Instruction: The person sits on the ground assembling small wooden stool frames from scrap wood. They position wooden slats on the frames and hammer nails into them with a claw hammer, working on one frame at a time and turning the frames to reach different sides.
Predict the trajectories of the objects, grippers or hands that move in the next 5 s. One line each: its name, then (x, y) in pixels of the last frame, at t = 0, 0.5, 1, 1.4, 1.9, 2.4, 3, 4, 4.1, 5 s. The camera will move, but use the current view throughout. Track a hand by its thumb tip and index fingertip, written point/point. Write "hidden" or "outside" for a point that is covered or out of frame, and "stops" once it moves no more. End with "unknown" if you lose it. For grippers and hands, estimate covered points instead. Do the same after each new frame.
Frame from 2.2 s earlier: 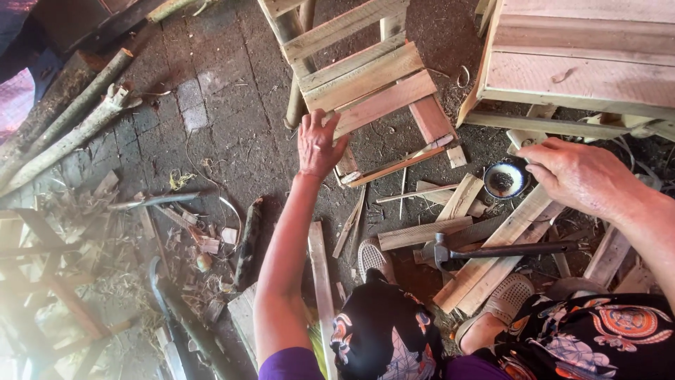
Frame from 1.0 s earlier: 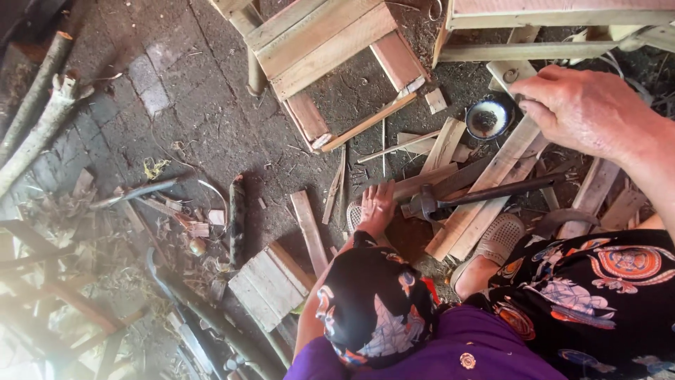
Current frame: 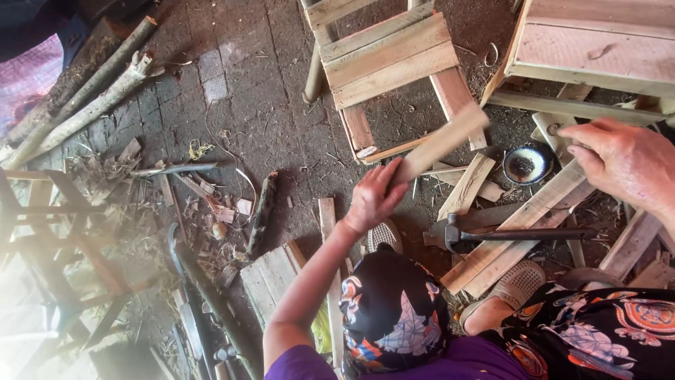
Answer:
wide reddish-brown wooden slat: (438, 145) (439, 157) (420, 132) (407, 99) (408, 92) (407, 90) (408, 90) (400, 96) stops
left hand: (405, 187)/(397, 158) (417, 198)/(393, 131) (362, 159)/(361, 149) (344, 115)/(346, 118) (348, 107)/(340, 103) (365, 120)/(340, 104) (366, 121)/(344, 105) (362, 120)/(338, 105) (360, 120)/(338, 105) (355, 124)/(335, 110)
right hand: (575, 151)/(561, 134) (497, 129)/(474, 122) (470, 123)/(470, 99) (470, 87)/(473, 63) (468, 83)/(468, 67) (468, 82)/(470, 63) (468, 83)/(469, 66) stops

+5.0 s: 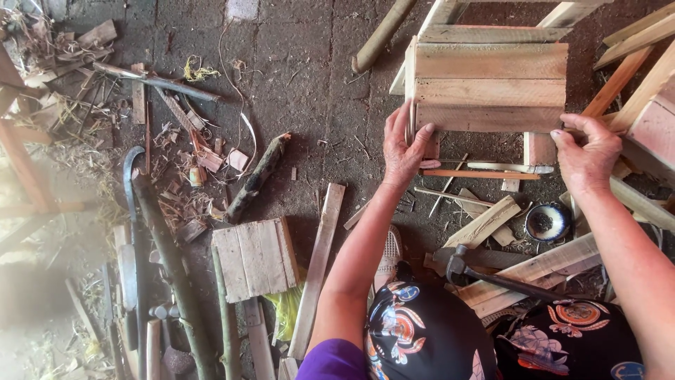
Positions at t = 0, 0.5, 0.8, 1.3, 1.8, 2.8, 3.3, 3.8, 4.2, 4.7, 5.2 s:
claw hammer with black handle: (507, 283) (507, 283) (507, 283) (507, 283) (507, 283) (507, 283) (507, 283) (507, 283) (507, 283) (506, 277) (503, 245)
left hand: (430, 127)/(408, 99) (423, 127)/(402, 108) (414, 140)/(399, 108) (416, 139)/(404, 109) (417, 138)/(404, 110) (405, 119)/(393, 108) (416, 126)/(397, 106) (421, 121)/(401, 110) (422, 119)/(406, 108) (414, 116)/(402, 106) (417, 117)/(402, 104)
right hand: (557, 130)/(561, 117) (531, 137)/(546, 111) (449, 137)/(445, 99) (448, 123)/(438, 91) (450, 123)/(440, 93) (443, 128)/(430, 98) (443, 128)/(432, 98) (450, 134)/(458, 105) (497, 243)/(503, 241) (485, 278)/(484, 269) (484, 251)/(491, 241)

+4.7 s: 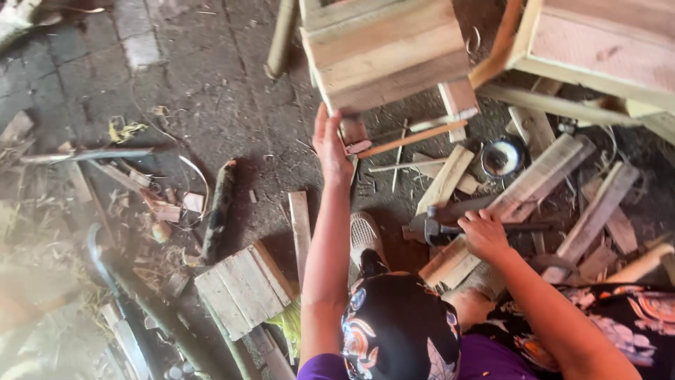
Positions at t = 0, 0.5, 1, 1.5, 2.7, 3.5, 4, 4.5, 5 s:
claw hammer with black handle: (485, 227) (459, 204) (384, 119) (371, 115) (365, 123) (504, 209) (509, 219) (514, 223) (517, 217)
left hand: (335, 111)/(323, 104) (335, 113)/(321, 103) (334, 110)/(323, 103) (334, 108)/(322, 102) (333, 116)/(324, 102) (351, 101)/(327, 97) (419, 214)/(414, 196) (435, 241)/(435, 224) (435, 245)/(442, 215)
right hand: (467, 234)/(464, 226) (444, 216)/(449, 203) (379, 124)/(386, 106) (366, 121)/(372, 104) (360, 131)/(364, 108) (498, 176)/(501, 176) (505, 197)/(507, 198) (519, 202)/(526, 200) (508, 200)/(521, 193)

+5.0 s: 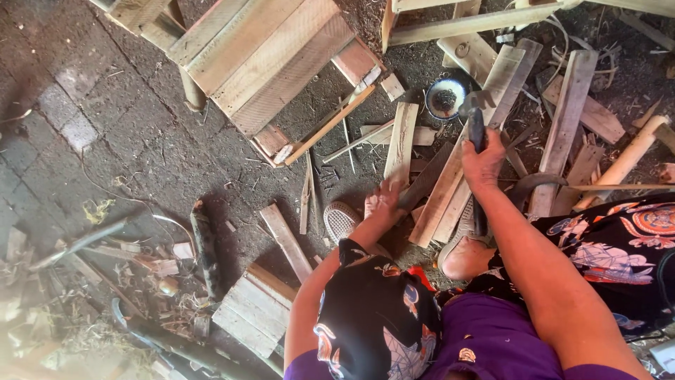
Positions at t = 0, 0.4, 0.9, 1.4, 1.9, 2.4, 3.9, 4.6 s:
claw hammer with black handle: (478, 158) (468, 159) (447, 172) (447, 173) (486, 154) (463, 157) (429, 163) (417, 211)
dark grey wooden slat: (425, 177) (408, 183) (329, 188) stops
thin brown wooden slat: hidden hidden (370, 165) (325, 116) (371, 171) (365, 158) stops
left hand: (409, 215)/(405, 183) (382, 197)/(383, 195) (331, 201)/(343, 196) (283, 167)/(285, 165) (343, 195)/(345, 194) (367, 204)/(364, 188) (296, 252)/(274, 255) (334, 223)/(316, 210)
right hand: (466, 142)/(476, 131) (456, 141)/(468, 127) (432, 156)/(443, 143) (429, 158)/(440, 146) (477, 143)/(494, 127) (452, 157)/(463, 137) (429, 162)/(439, 158) (435, 163)/(464, 143)

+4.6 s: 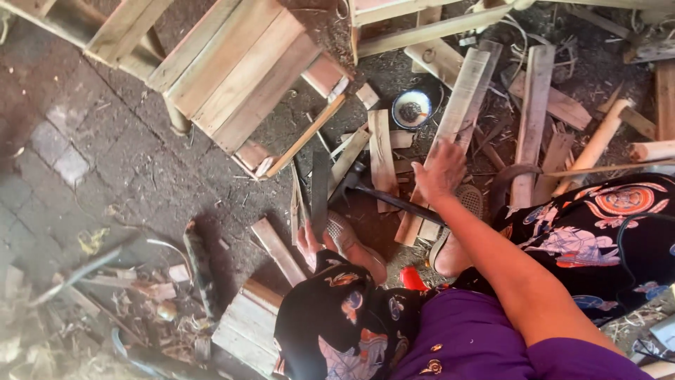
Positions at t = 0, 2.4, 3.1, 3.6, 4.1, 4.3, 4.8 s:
short tan wooden slat: hidden hidden (669, 196) (627, 190) (656, 215) (648, 220) (665, 222)
right hand: (414, 162)/(439, 141) (463, 161)/(471, 129) (631, 181)/(647, 180) (610, 175)/(619, 173) (649, 193)/(640, 180) (642, 194)/(653, 193) (671, 147)/(658, 154)

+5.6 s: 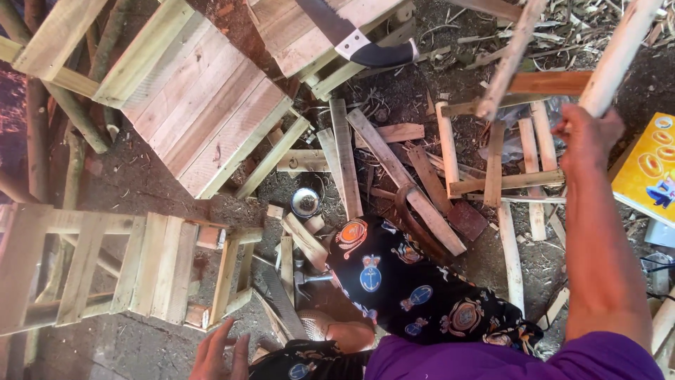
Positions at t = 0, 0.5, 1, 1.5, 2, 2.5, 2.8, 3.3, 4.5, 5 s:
frame of pale round poles with crosspieces: (570, 58) (630, 71) (556, 94) (499, 120) (473, 143) (510, 119) (551, 115) (549, 117) (550, 84) (593, 32)
weathered brown wooden slat: (487, 6) (568, 12) (469, 128) (417, 188) (395, 211) (419, 171) (448, 132) (413, 133) (466, 171) (359, 152)
left hand: (247, 337)/(231, 319) (274, 318)/(259, 291) (326, 272)/(318, 242) (402, 170)/(365, 134) (397, 117)/(372, 114) (409, 153)/(378, 125) (406, 189)/(391, 162) (381, 173)/(361, 153) (442, 208)/(440, 222) (328, 199)/(346, 202)
right hand: (561, 109)/(581, 103) (621, 152)/(655, 153) (563, 206)/(591, 207) (510, 246)/(538, 241) (486, 253)/(504, 245) (486, 242)/(507, 238) (487, 227)/(511, 224) (446, 227)/(450, 221) (470, 182)/(472, 185) (515, 115)/(525, 99)

